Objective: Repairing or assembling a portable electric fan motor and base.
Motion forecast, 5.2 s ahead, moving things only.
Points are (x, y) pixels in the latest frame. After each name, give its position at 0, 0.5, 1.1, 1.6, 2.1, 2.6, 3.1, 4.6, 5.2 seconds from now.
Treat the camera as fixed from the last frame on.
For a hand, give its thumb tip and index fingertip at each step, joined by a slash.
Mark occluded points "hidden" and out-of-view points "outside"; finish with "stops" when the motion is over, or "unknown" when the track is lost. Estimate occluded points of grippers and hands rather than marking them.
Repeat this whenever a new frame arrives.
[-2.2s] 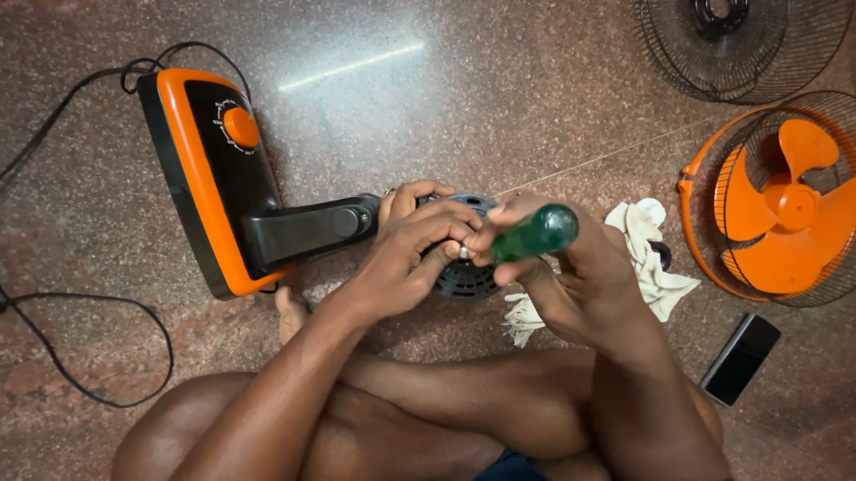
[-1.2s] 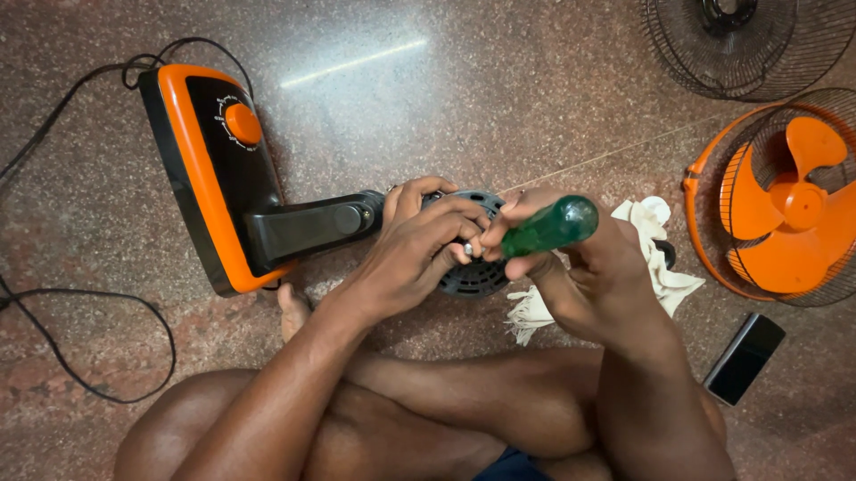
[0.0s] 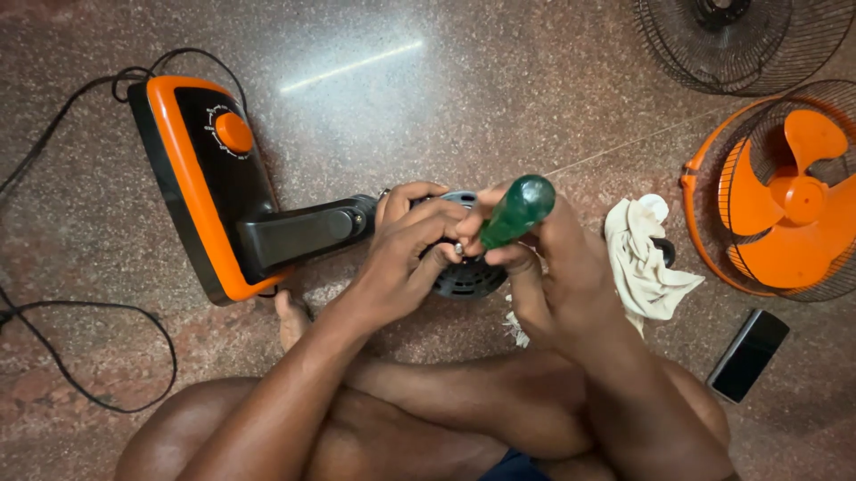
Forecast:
green-handled screwdriver: (500, 230) (444, 288) (431, 311) (421, 319) (410, 338) (420, 312) (606, 221) (509, 238) (513, 245)
round grey fan motor: (461, 249) (478, 235) (483, 250) (480, 249) (478, 253) (479, 247) (475, 249) (464, 252) (465, 249)
left hand: (458, 249)/(461, 233) (482, 296)/(465, 251) (470, 260)/(463, 258) (469, 259)/(465, 257) (467, 266)/(464, 259) (469, 272)/(464, 256) (461, 250)/(467, 250) (455, 259)/(462, 243) (461, 259)/(466, 246)
right hand: (497, 240)/(493, 194) (389, 367)/(434, 257) (438, 310)/(422, 275) (422, 309)/(419, 284) (394, 331)/(410, 296) (413, 308)/(422, 271) (555, 220)/(560, 190) (448, 298)/(505, 218) (443, 293)/(506, 223)

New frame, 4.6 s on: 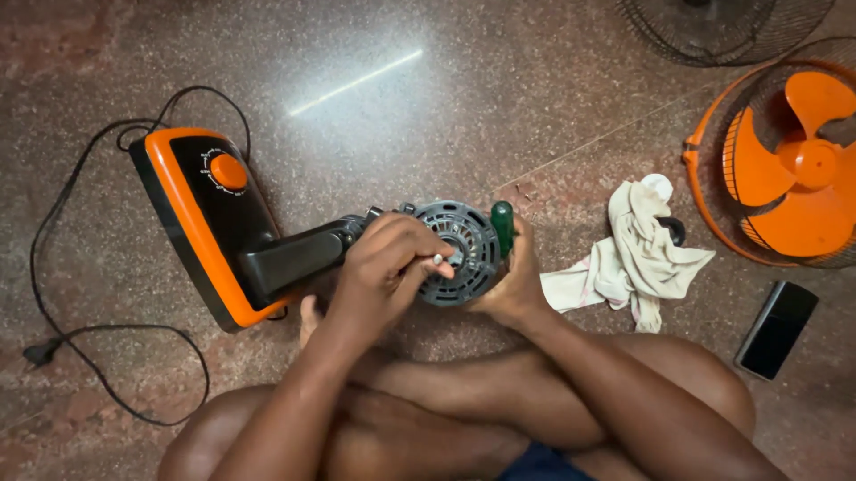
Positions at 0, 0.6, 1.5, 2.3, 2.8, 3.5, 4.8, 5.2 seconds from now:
green-handled screwdriver: (504, 235) (504, 232) (501, 231) (498, 236) (498, 237) (498, 234) (562, 172) (562, 172)
left hand: (437, 262)/(439, 246) (442, 262)/(443, 249) (441, 259)/(439, 250) (444, 261)/(455, 242) (451, 255)/(445, 260) (452, 250)/(449, 253) (447, 242)/(443, 250) (448, 244)/(443, 254)
right hand: (447, 297)/(499, 215) (439, 293)/(499, 221) (439, 298)/(496, 218) (433, 286)/(493, 222) (432, 286)/(492, 223) (435, 293)/(496, 224) (530, 196)/(538, 185) (539, 179)/(542, 168)

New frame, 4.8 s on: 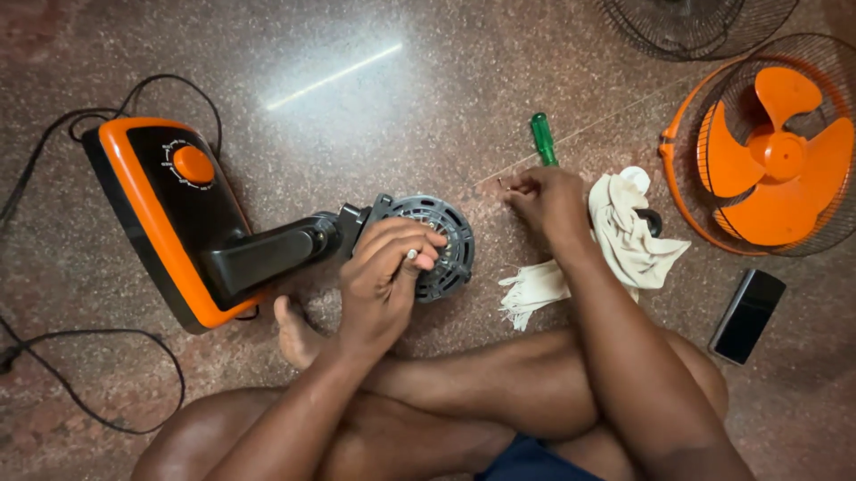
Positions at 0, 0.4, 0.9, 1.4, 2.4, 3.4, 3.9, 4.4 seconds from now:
left hand: (426, 247)/(422, 255) (427, 249)/(422, 259) (430, 248)/(427, 254) (428, 247)/(425, 255) (432, 247)/(432, 253) (429, 245)/(436, 248) stops
right hand: (508, 194)/(516, 183) (517, 178)/(519, 167) (457, 270)/(452, 253) (456, 271)/(447, 252) (450, 273)/(450, 254) (452, 273)/(453, 245) (450, 269)/(455, 254) (447, 267)/(453, 237)

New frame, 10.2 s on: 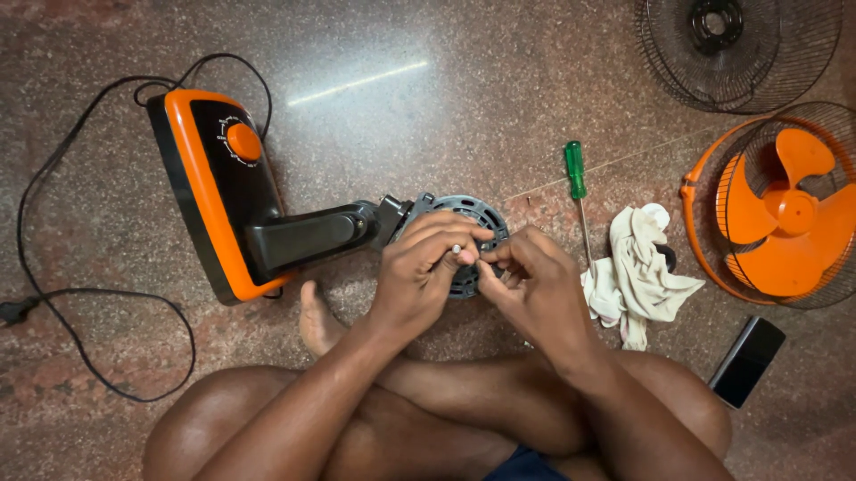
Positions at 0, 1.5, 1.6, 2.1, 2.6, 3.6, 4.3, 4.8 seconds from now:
right hand: (482, 269)/(496, 259) (485, 272)/(487, 252) (484, 272)/(490, 252) (484, 268)/(489, 248) stops

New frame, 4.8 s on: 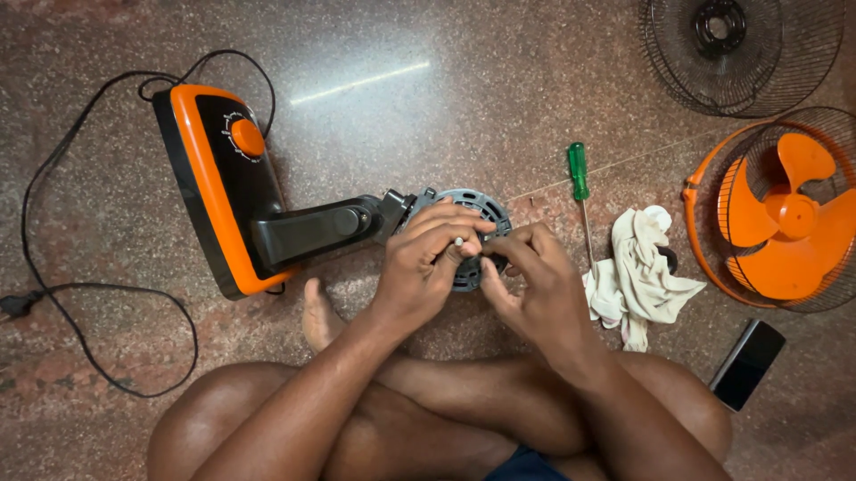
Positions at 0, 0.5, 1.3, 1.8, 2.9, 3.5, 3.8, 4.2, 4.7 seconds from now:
green-handled screwdriver: (583, 200) (583, 200) (583, 200) (583, 200) (614, 177) (688, 292) (621, 294) (572, 302) (548, 298)
round grey fan motor: (463, 239) (462, 238) (463, 239) (468, 241) (476, 246) (480, 237) stops
left hand: (465, 241)/(473, 246) (466, 243)/(472, 245) (469, 242)/(472, 244) (475, 237)/(474, 243) (484, 237)/(483, 238) (492, 225)/(495, 223) stops
right hand: (485, 268)/(491, 244) (483, 263)/(495, 241) (487, 264)/(497, 237) (485, 261)/(496, 242) (601, 183)/(619, 169) (656, 270)/(696, 245) (613, 281)/(698, 233) (581, 283)/(609, 271) (559, 278)/(573, 265)

